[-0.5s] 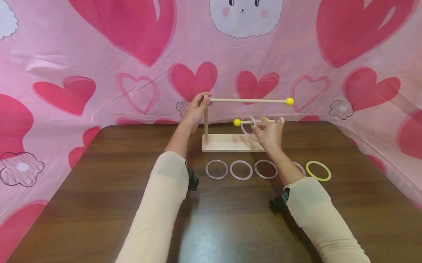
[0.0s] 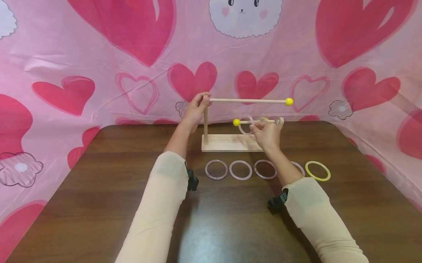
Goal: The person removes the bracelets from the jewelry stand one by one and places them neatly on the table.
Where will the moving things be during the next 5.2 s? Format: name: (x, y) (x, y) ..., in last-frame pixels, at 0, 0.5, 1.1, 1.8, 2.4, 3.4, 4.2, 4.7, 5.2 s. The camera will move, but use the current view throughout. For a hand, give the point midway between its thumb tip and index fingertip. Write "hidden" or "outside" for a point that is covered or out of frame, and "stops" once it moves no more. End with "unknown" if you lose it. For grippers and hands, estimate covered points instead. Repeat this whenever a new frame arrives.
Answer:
light purple bangle: (246, 125) (243, 125) (238, 123) (236, 128) (231, 135) (223, 158) (217, 185) (217, 197) (217, 202)
right hand: (252, 124) (249, 123) (245, 123) (245, 128) (241, 134) (232, 156) (225, 180) (224, 190) (225, 195)

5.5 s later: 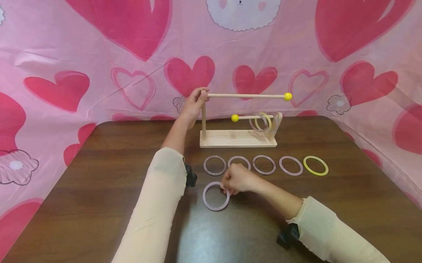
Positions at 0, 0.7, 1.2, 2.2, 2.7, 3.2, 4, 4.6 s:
right hand: (223, 189) (222, 185) (221, 184) (229, 167) (236, 152) (255, 127) (267, 122) (265, 123)

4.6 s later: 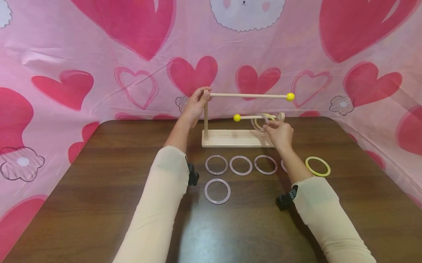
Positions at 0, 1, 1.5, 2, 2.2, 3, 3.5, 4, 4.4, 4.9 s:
translucent mauve bangle: (260, 123) (260, 122) (257, 122) (253, 123) (253, 123) (248, 124) (246, 124) (245, 123) (243, 123) (239, 124)
right hand: (267, 123) (266, 122) (263, 120) (260, 120) (259, 120) (254, 122) (251, 123) (250, 122) stops

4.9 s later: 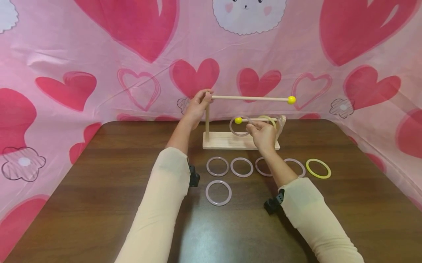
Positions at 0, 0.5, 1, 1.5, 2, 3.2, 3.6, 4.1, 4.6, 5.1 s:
translucent mauve bangle: (241, 126) (240, 128) (240, 134) (240, 141) (242, 152) (244, 171) (244, 179) (246, 186) (247, 191) (248, 192)
right hand: (249, 123) (249, 126) (248, 130) (248, 136) (250, 146) (250, 165) (249, 172) (249, 178) (249, 184) (250, 185)

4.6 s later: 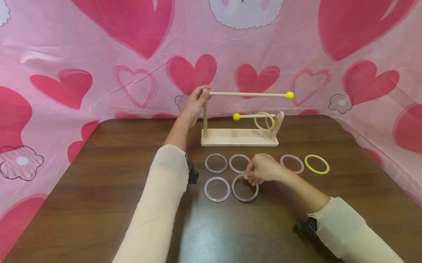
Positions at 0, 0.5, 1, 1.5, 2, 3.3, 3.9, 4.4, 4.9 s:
right hand: (248, 181) (249, 182) (249, 183) (249, 182) (248, 181) (267, 135) (276, 128) (275, 125) (271, 122)

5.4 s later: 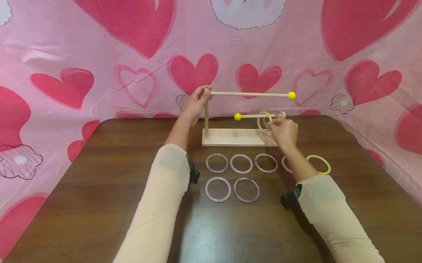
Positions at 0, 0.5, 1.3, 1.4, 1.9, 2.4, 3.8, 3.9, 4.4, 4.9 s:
pale yellow bangle: (265, 121) (264, 121) (262, 120) (261, 120) (259, 120) (256, 120) (246, 119) (246, 119) (243, 118) (240, 121)
right hand: (270, 121) (271, 121) (268, 120) (268, 120) (266, 120) (262, 120) (253, 119) (252, 118) stops

